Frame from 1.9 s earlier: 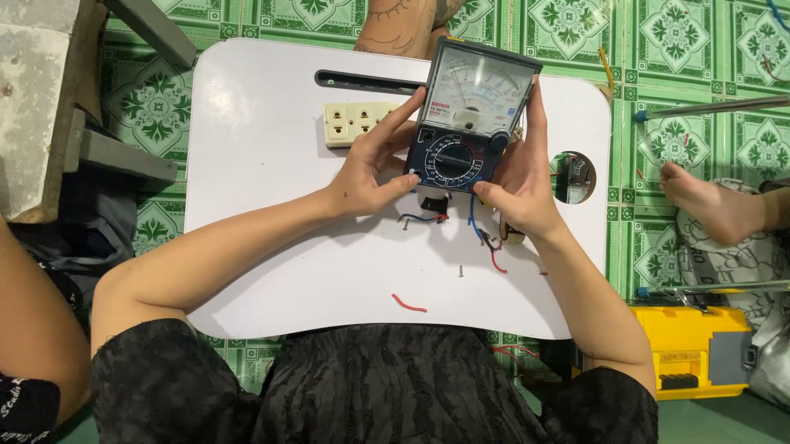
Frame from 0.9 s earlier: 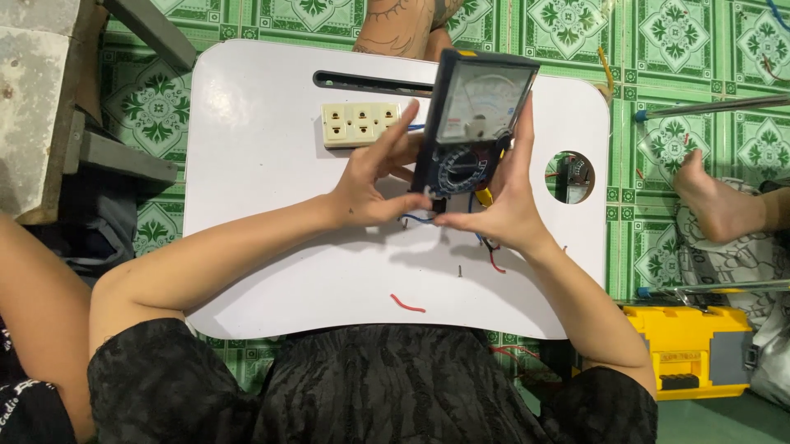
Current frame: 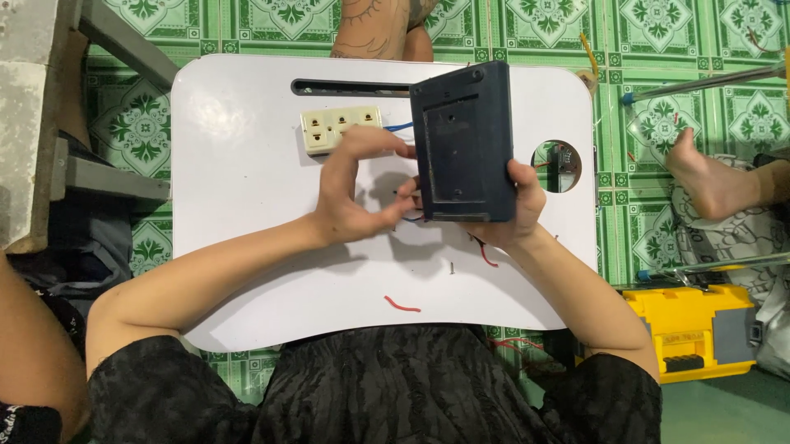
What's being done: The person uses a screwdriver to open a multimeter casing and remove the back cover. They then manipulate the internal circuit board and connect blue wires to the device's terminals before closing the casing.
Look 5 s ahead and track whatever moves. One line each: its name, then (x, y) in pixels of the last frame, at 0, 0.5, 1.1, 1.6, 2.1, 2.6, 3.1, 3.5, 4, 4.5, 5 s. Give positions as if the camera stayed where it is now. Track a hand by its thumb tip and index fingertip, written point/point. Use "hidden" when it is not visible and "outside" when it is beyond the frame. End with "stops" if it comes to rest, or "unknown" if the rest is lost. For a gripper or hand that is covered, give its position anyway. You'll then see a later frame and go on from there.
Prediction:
analog multimeter body: (467, 144) (356, 111) (301, 50) (315, 56) (340, 54) (344, 56) (348, 62) (364, 78) (374, 124) (379, 151) (394, 160)
dark multimeter back cover: (462, 144) (359, 116) (304, 52) (317, 64) (344, 71) (351, 74) (358, 74) (378, 96) (407, 137) (414, 182) (427, 192)
screwdriver with American flag handle: (491, 227) (491, 227) (495, 117) (427, 188) (426, 192) (436, 188) (440, 178) (448, 185) (474, 185) (477, 193) (492, 188)
left hand: (414, 203)/(400, 144) (374, 143)/(344, 100) (271, 73)/(285, 30) (320, 102)/(316, 54) (345, 104)/(323, 61) (343, 100)/(305, 59) (346, 103)/(313, 61) (355, 127)/(331, 70) (362, 179)/(346, 109) (375, 170)/(359, 147) (388, 178)/(379, 163)
right hand: (520, 151)/(438, 137) (471, 154)/(493, 145) (500, 151)/(497, 111) (441, 204)/(421, 158) (441, 211)/(422, 164) (447, 205)/(427, 166) (454, 193)/(441, 160) (440, 190)/(422, 173) (461, 177)/(454, 171) (462, 182)/(447, 179) (451, 180)/(457, 173)

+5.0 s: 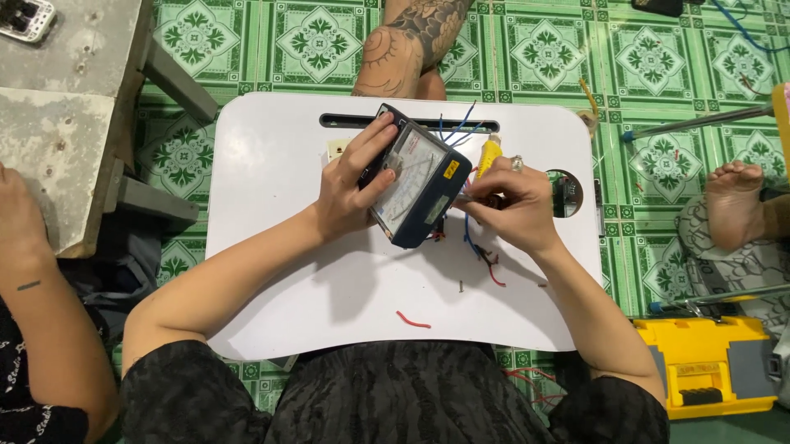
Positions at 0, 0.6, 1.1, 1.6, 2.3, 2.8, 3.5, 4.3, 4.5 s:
analog multimeter body: (410, 176) (415, 175) (421, 176) (429, 167) (428, 175) (417, 148) (427, 159) (440, 173) (441, 175)
dark multimeter back cover: (438, 205) (442, 201) (442, 190) (445, 180) (446, 186) (421, 165) (429, 173) (448, 185) (449, 186)
screwdriver with American flag handle: (496, 203) (499, 214) (498, 221) (489, 252) (488, 258) (483, 262) (483, 259) (467, 279) (455, 287)
left hand: (404, 193)/(397, 177) (411, 192)/(402, 171) (416, 204)/(408, 162) (421, 192)/(411, 154) (421, 199)/(413, 158) (409, 193)/(404, 165) (413, 194)/(406, 162) (419, 203)/(418, 158) (420, 203)/(421, 160)
right hand: (460, 199)/(465, 192) (470, 199)/(457, 198) (464, 202)/(457, 185) (457, 214)/(456, 208) (461, 211)/(447, 192) (455, 223)/(447, 193) (453, 212)/(444, 193) (448, 227)/(439, 228) (439, 235)/(439, 226)

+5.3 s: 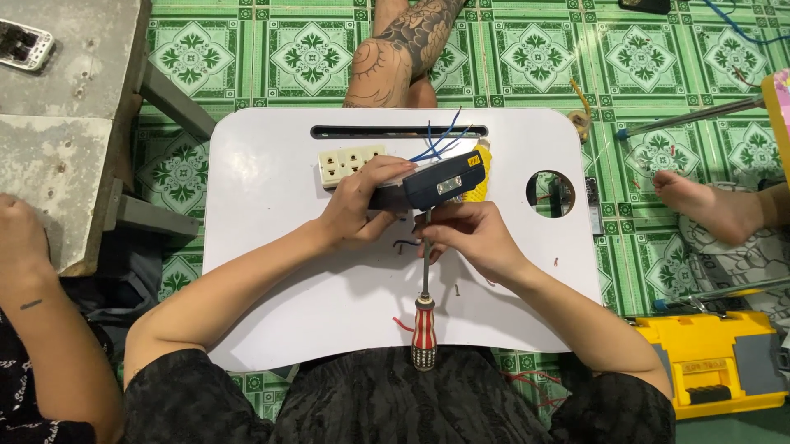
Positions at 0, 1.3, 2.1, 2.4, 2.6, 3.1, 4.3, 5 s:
analog multimeter body: (428, 185) (425, 195) (426, 193) (426, 193) (428, 191) (416, 161) (388, 156) (384, 189)
dark multimeter back cover: (433, 194) (432, 214) (433, 207) (433, 207) (435, 204) (418, 172) (379, 161) (363, 195)
screwdriver with American flag handle: (425, 297) (424, 304) (423, 303) (424, 303) (425, 303) (427, 299) (521, 255) (496, 265)
left hand: (405, 208)/(411, 165) (403, 205)/(416, 175) (404, 207)/(415, 172) (406, 207)/(416, 172) (406, 206)/(416, 171) (393, 186)/(392, 151) (358, 139)/(379, 140) (355, 159)/(422, 186)
right hand: (421, 234)/(420, 224) (419, 243)/(415, 235) (420, 241)/(414, 233) (421, 242)/(414, 233) (421, 243)/(422, 235) (416, 233)/(420, 232) (501, 222)/(498, 203) (465, 240)/(478, 232)

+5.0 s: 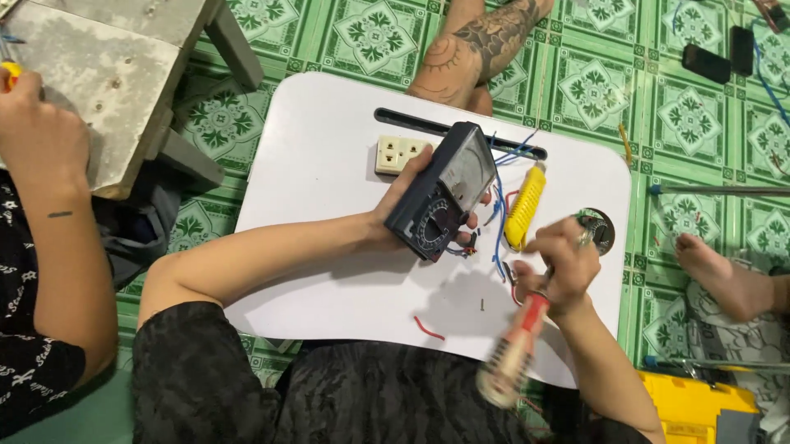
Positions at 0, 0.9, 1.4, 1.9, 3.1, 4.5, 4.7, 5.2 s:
analog multimeter body: (444, 191) (483, 241) (541, 229) (595, 229) (526, 190) (518, 169) (521, 168) (503, 162)
dark multimeter back cover: (420, 191) (472, 229) (475, 194) (450, 222) (460, 248) stops
screwdriver with American flag handle: (539, 294) (504, 275) (557, 298) (697, 211) (559, 230) (555, 212) stops
left hand: (425, 154)/(482, 197) (476, 214)/(489, 198) (449, 159)/(474, 172) (461, 203)/(460, 161) (475, 201)/(493, 173) (471, 210)/(478, 152) (472, 208)/(479, 151) (466, 198)/(473, 144)
right hand: (515, 261)/(526, 256) (456, 293)/(535, 192) (490, 313)/(582, 165) (550, 282)/(571, 179) (606, 191)/(532, 224) (550, 193)/(568, 201) (554, 186)/(566, 201) (545, 176)/(577, 180)

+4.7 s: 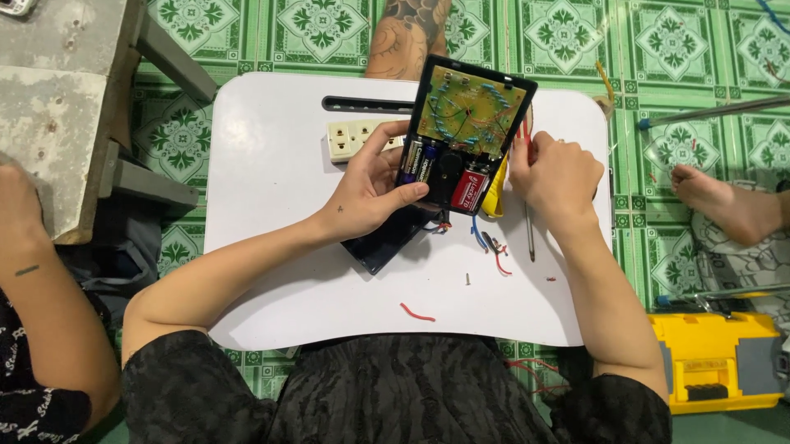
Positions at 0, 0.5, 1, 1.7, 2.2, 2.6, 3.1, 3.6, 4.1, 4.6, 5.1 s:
analog multimeter body: (467, 136) (446, 133) (437, 154) (441, 168) (447, 181) (447, 189) (444, 179) (443, 170) stops
left hand: (424, 188)/(419, 126) (415, 178)/(412, 120) (400, 189)/(424, 140) (414, 217)/(438, 146) (424, 244)/(429, 139) (415, 223)/(439, 156) (422, 216)/(443, 146) (429, 225)/(427, 128) (441, 217)/(406, 132) (436, 208)/(414, 149) (434, 204)/(412, 144)
right hand: (518, 145)/(536, 157) (505, 137)/(541, 134) (457, 207)/(480, 139) (458, 216)/(467, 171) (469, 228)/(472, 212) (455, 222)/(453, 213) (456, 226)/(453, 207) (456, 230)/(450, 213) (491, 216)/(463, 199) (495, 198)/(463, 186) (495, 194)/(464, 178)

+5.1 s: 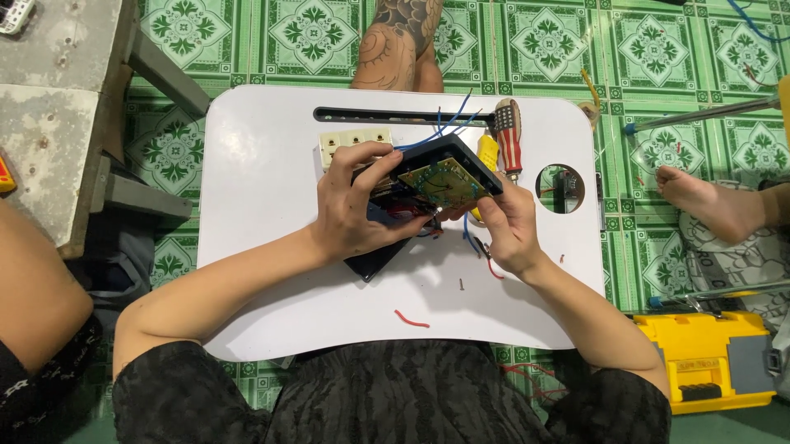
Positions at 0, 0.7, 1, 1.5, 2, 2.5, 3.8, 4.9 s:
analog multimeter body: (430, 179) (424, 195) (418, 204) (413, 208) (472, 120) stops
left hand: (424, 209)/(401, 151) (420, 201)/(407, 166) (407, 191)/(410, 181) (401, 191)/(410, 190) (411, 172)/(424, 144) (414, 170)/(419, 140) stops
right hand: (483, 198)/(453, 184) (517, 179)/(435, 179) (488, 182)/(438, 185) (461, 216)/(441, 184) (473, 172)/(488, 130) (472, 177)/(498, 133) (471, 171)/(489, 127) (468, 168)/(489, 124)

